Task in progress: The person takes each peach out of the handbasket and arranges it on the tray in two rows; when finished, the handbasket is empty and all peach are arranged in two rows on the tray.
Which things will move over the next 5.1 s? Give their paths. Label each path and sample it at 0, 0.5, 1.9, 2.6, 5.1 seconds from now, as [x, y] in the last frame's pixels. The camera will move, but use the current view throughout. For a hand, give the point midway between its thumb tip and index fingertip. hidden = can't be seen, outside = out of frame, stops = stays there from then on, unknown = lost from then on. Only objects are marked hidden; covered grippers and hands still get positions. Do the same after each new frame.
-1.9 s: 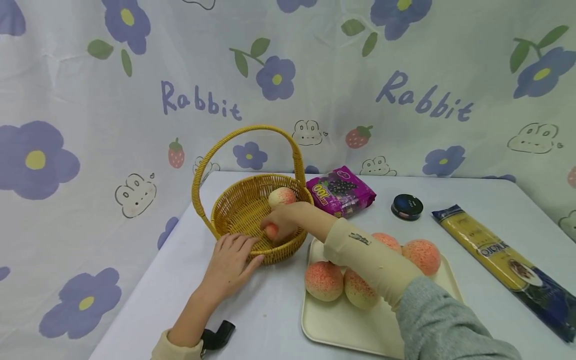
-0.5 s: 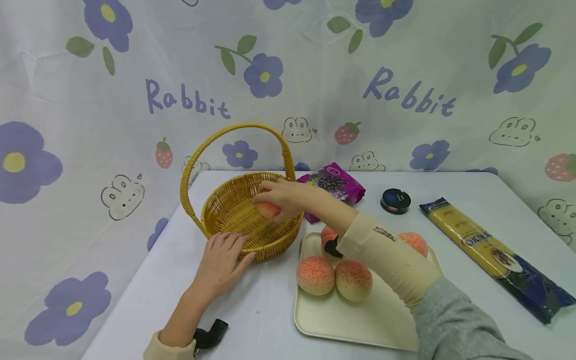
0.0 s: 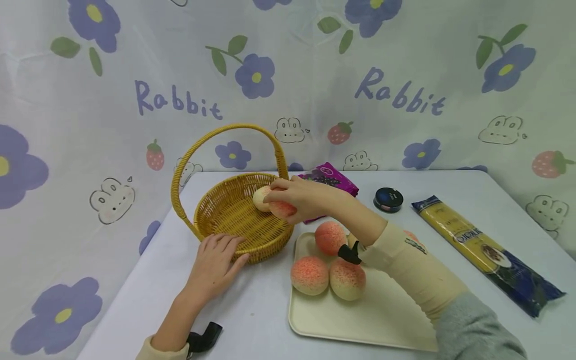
pink and cream peach: [284, 206] [302, 211] [355, 241] [382, 260] [388, 287]
right hand: [271, 213] [290, 221] [340, 252] [368, 270] [362, 276]

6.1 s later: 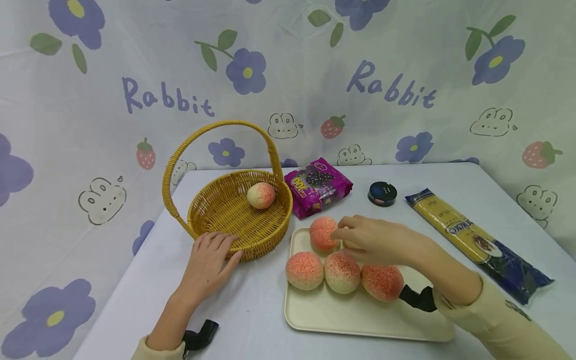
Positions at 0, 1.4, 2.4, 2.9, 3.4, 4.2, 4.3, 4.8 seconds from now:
pink and cream peach: [261, 195] [261, 195] [259, 196] [260, 196] [259, 196] [249, 205] [249, 207] [248, 212]
right hand: [334, 251] [297, 215] [260, 207] [256, 193] [252, 192] [236, 206] [236, 207] [235, 215]

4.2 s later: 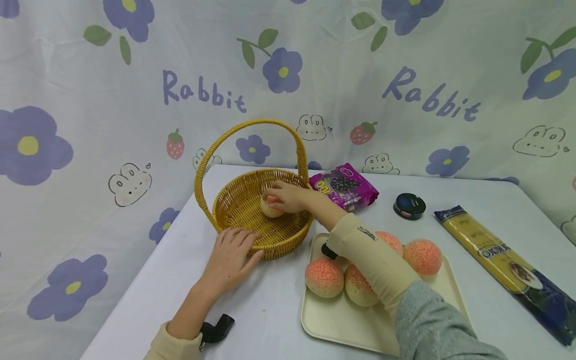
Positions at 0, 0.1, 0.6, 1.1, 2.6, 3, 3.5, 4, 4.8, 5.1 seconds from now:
pink and cream peach: [273, 204] [272, 206] [271, 211] [270, 215] [276, 199] [288, 195] [309, 191] [335, 201] [390, 225] [405, 234]
right hand: [260, 203] [260, 205] [259, 212] [257, 220] [263, 208] [276, 204] [295, 201] [323, 213] [381, 237] [396, 248]

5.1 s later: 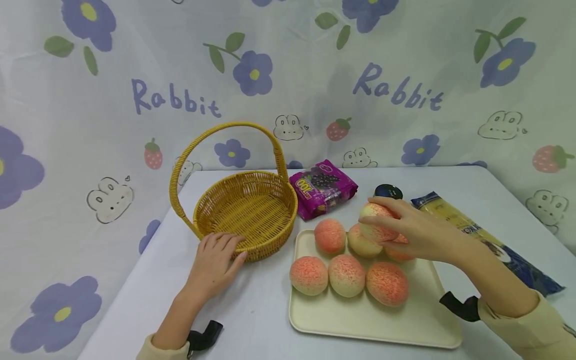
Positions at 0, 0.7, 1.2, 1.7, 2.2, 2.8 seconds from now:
pink and cream peach: [379, 223] [417, 260] [430, 280] [432, 289] [433, 287] [434, 283]
right hand: [372, 237] [407, 271] [418, 290] [422, 300] [426, 294] [428, 278]

